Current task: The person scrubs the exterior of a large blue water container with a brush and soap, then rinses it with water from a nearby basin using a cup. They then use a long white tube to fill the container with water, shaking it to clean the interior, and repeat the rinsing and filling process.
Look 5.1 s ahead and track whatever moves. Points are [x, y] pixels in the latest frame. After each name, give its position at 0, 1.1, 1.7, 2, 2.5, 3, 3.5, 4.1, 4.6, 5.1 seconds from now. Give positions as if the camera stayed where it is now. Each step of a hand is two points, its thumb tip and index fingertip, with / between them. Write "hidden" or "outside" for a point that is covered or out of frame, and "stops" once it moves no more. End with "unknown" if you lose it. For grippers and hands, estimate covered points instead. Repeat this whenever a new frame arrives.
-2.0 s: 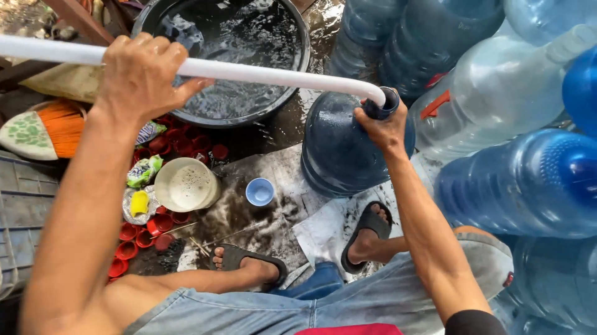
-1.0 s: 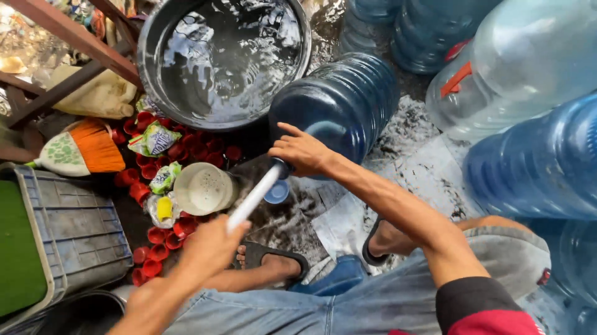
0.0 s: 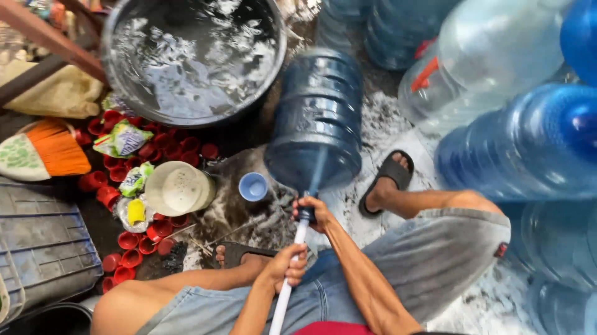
dark blue water jug with Club label: [315, 121] [316, 122] [314, 120] [317, 123] [310, 117] [312, 121] [307, 117] [309, 113] [311, 109] [310, 107]
long white pipe-handled brush: [301, 233] [301, 226] [297, 227] [299, 229] [298, 224] [295, 230] [295, 223] [293, 215] [298, 222] [295, 215]
left hand: [305, 244]/[300, 256] [224, 248]/[229, 245] [307, 236]/[296, 245] [304, 239]/[301, 239] [305, 237]/[296, 234] [297, 241]/[293, 237] [309, 239]/[304, 234] [298, 233]/[293, 230] [310, 244]/[302, 239] [301, 238]/[295, 237]
right hand: [299, 203]/[296, 205] [300, 204]/[295, 199] [289, 202]/[292, 203] [289, 200]/[290, 203] [286, 197]/[288, 199] [285, 198]/[288, 202] [288, 196]/[286, 194] [288, 190]/[287, 192] [292, 188]/[294, 192] [293, 187]/[291, 185]

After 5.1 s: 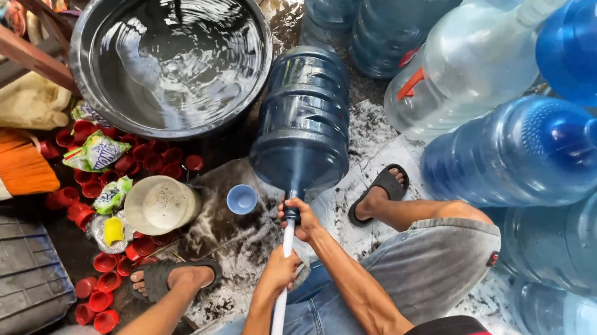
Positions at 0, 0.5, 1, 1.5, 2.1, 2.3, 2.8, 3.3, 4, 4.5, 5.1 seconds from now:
long white pipe-handled brush: [289, 233] [288, 233] [294, 243] [288, 232] [290, 231] [291, 234] [287, 230] [293, 234] [294, 243] stops
left hand: [297, 257]/[290, 256] [295, 257]/[288, 253] [300, 274]/[295, 271] [294, 247]/[294, 244] [299, 237]/[290, 243] [304, 236]/[293, 245] [296, 243]/[292, 244] [306, 246]/[297, 248] [303, 268]/[294, 269] [297, 263]/[294, 267] [299, 261]/[295, 262]
right hand: [286, 203]/[284, 201] [282, 208]/[282, 213] [282, 200]/[284, 205] [276, 205]/[277, 210] [285, 204]/[283, 203] [283, 204]/[282, 208] [281, 211]/[284, 213] [284, 205]/[287, 208] [285, 197]/[287, 202] stops

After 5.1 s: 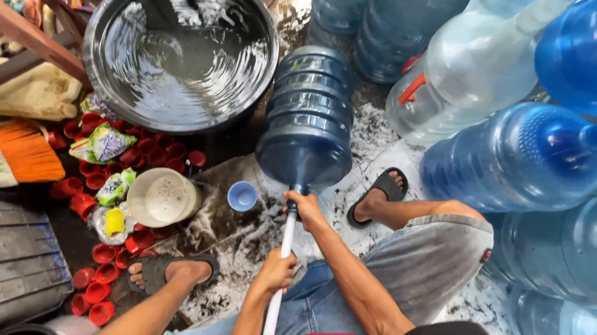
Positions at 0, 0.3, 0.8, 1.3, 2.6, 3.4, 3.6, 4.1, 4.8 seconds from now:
dark blue water jug with Club label: [308, 119] [307, 128] [290, 146] [280, 147] [303, 143] [307, 139] [309, 135] [295, 148] [289, 135]
long white pipe-handled brush: [287, 240] [285, 228] [230, 240] [228, 243] [203, 299] [198, 301] [196, 305] [241, 266] [259, 245]
left hand: [295, 257]/[291, 257] [292, 232]/[283, 232] [248, 233]/[236, 223] [244, 241]/[237, 234] [223, 287]/[229, 267] [222, 288]/[219, 265] [223, 286]/[224, 268] [254, 265]/[251, 253] [276, 239]/[276, 238]
right hand: [284, 191]/[287, 196] [276, 197]/[280, 204] [228, 212]/[238, 226] [354, 96]/[358, 100] [381, 81]/[380, 72] [406, 87]/[393, 84] [407, 87]/[390, 86] [363, 89]/[356, 86] [349, 120]/[352, 117]

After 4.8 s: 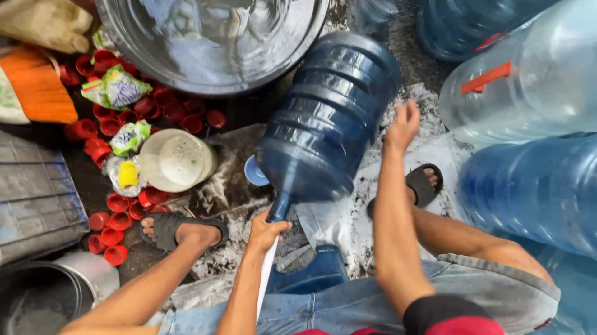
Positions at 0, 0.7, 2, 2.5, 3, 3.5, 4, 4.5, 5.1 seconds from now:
dark blue water jug with Club label: [325, 119] [328, 125] [337, 119] [342, 116] [336, 118] [337, 116] [335, 116] [339, 113] [334, 114]
long white pipe-handled brush: [273, 237] [284, 245] [281, 272] [289, 246] [289, 257] [288, 250] [289, 249] [290, 240] [290, 249]
left hand: [292, 236]/[291, 231] [288, 248]/[284, 252] [291, 256]/[293, 271] [298, 249]/[293, 255] [304, 250]/[294, 257] [300, 254]/[297, 260] [303, 251]/[294, 256] stops
right hand: [397, 107]/[402, 103] [282, 212]/[280, 214] [285, 206]/[285, 208] [287, 204]/[287, 207] [286, 205]/[286, 210] [285, 204]/[287, 208] [286, 204]/[286, 207] [286, 201]/[286, 206] [282, 200]/[285, 203]

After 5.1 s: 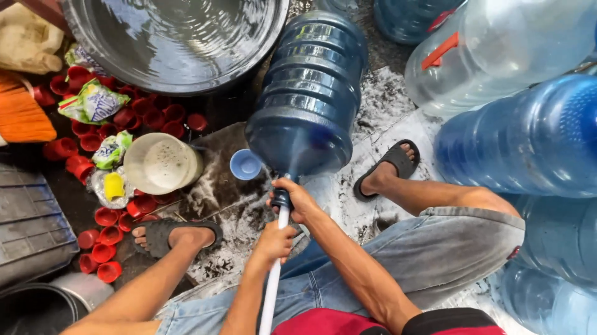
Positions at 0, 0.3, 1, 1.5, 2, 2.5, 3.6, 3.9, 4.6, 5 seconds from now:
long white pipe-handled brush: [282, 226] [283, 230] [279, 226] [278, 225] [279, 234] [278, 231] [285, 221] [290, 217] [290, 226] [284, 237]
left hand: [292, 228]/[285, 230] [293, 227]/[286, 231] [292, 229]/[287, 233] [291, 228]/[285, 232] [283, 250]/[279, 261] [286, 240]/[282, 246] [294, 223]/[289, 228] [297, 224]/[292, 232] [300, 233]/[293, 239] [293, 254]/[287, 254]
right hand: [269, 182]/[273, 186] [268, 182]/[272, 187] [266, 183]/[270, 189] [266, 180]/[270, 186] [273, 180]/[274, 183] [277, 185]/[277, 191] [275, 185]/[277, 190] [281, 186]/[281, 190] [282, 185]/[283, 190] [283, 176]/[284, 180]

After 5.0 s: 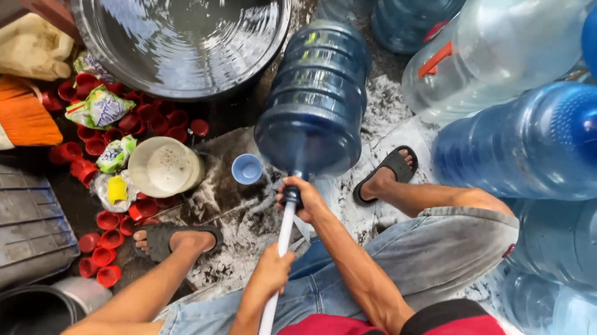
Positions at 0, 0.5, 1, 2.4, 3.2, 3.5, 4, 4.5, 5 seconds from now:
dark blue water jug with Club label: [313, 102] [309, 106] [320, 103] [343, 114] [327, 104] [315, 101] [323, 103] [332, 109] [337, 111]
long white pipe-handled brush: [285, 237] [298, 243] [296, 240] [297, 232] stops
left hand: [294, 254]/[288, 254] [306, 262]/[300, 264] [305, 258]/[297, 261] [300, 241]/[299, 246] [313, 241]/[308, 246] [317, 239]/[300, 250] [312, 240]/[301, 246] [311, 242]/[301, 246] [314, 232]/[310, 236]
right hand: [285, 178]/[285, 181] [302, 182]/[293, 179] [313, 184]/[299, 176] [305, 184]/[307, 185] [315, 183]/[306, 178] [312, 186]/[300, 181] [311, 184]/[299, 179] [303, 181]/[301, 178] [303, 182]/[300, 176]

